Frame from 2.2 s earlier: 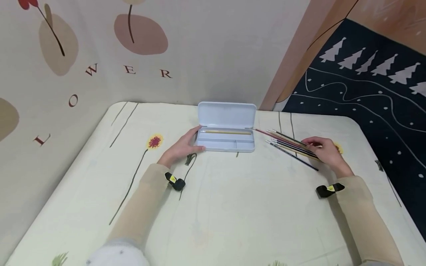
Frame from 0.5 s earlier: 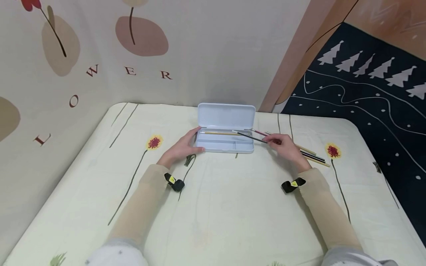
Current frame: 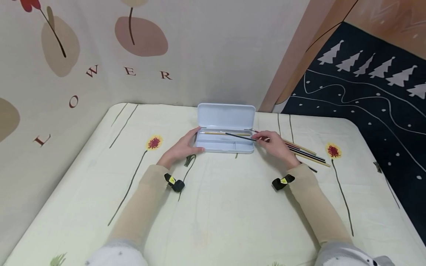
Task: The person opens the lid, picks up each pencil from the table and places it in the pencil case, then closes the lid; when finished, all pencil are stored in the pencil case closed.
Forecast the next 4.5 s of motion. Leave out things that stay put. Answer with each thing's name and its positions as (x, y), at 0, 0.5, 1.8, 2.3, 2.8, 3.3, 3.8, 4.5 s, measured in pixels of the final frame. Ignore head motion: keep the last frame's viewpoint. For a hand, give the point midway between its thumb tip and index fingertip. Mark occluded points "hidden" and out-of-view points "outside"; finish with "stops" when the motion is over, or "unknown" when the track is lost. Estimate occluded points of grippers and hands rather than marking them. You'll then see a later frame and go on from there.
dark green pencil: (242, 137) (232, 136) (224, 138) stops
right hand: (250, 139) (240, 137) (228, 138) (229, 136) (237, 135) (245, 135) (257, 136) (275, 139)

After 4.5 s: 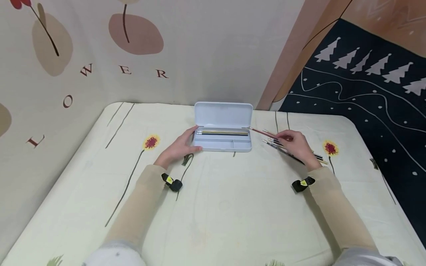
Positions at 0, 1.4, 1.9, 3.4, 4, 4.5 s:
yellow pencil: (288, 141) (288, 141) (290, 141) (277, 132) (267, 133) (253, 134)
right hand: (273, 138) (297, 146) (297, 145) (289, 135) (279, 135) (266, 136)

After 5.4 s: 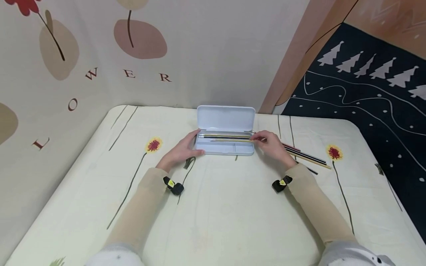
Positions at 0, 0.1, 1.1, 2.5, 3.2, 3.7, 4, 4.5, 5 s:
yellow pencil: (235, 138) (232, 138) (224, 139) stops
right hand: (248, 140) (246, 140) (235, 140) (262, 140) (280, 142) (294, 146) (300, 149) (302, 152) (301, 153)

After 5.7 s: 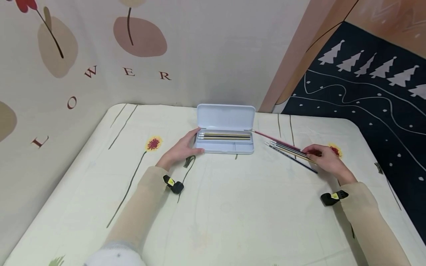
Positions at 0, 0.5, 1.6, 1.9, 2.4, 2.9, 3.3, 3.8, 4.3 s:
black pencil: (299, 151) (295, 149) (265, 146) (254, 143) (241, 140) (232, 140) (228, 139) stops
right hand: (300, 153) (298, 151) (270, 148) (260, 145) (248, 141) (238, 140) (232, 140) stops

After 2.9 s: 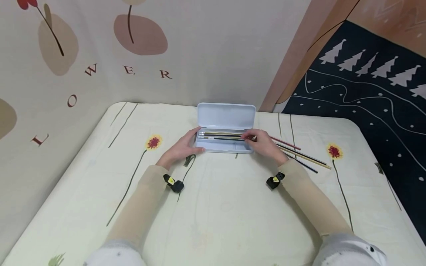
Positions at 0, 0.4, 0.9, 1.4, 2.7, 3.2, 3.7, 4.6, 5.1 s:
right hand: (238, 140) (233, 139) (231, 138) (230, 139) (255, 135) (265, 136) (272, 137) (275, 140) (275, 140)

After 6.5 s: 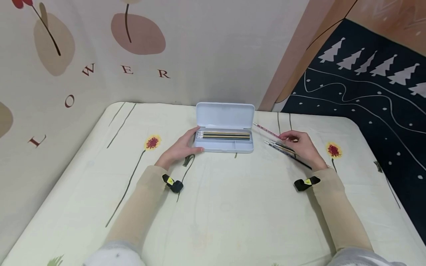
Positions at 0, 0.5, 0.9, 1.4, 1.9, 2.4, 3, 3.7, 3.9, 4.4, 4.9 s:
red pencil: (274, 135) (266, 138) (250, 137) (236, 137) (228, 138) stops
right hand: (277, 139) (266, 140) (254, 139) (243, 138) (233, 138) (226, 138) (237, 136) (253, 138) (257, 139) (270, 142) (281, 143)

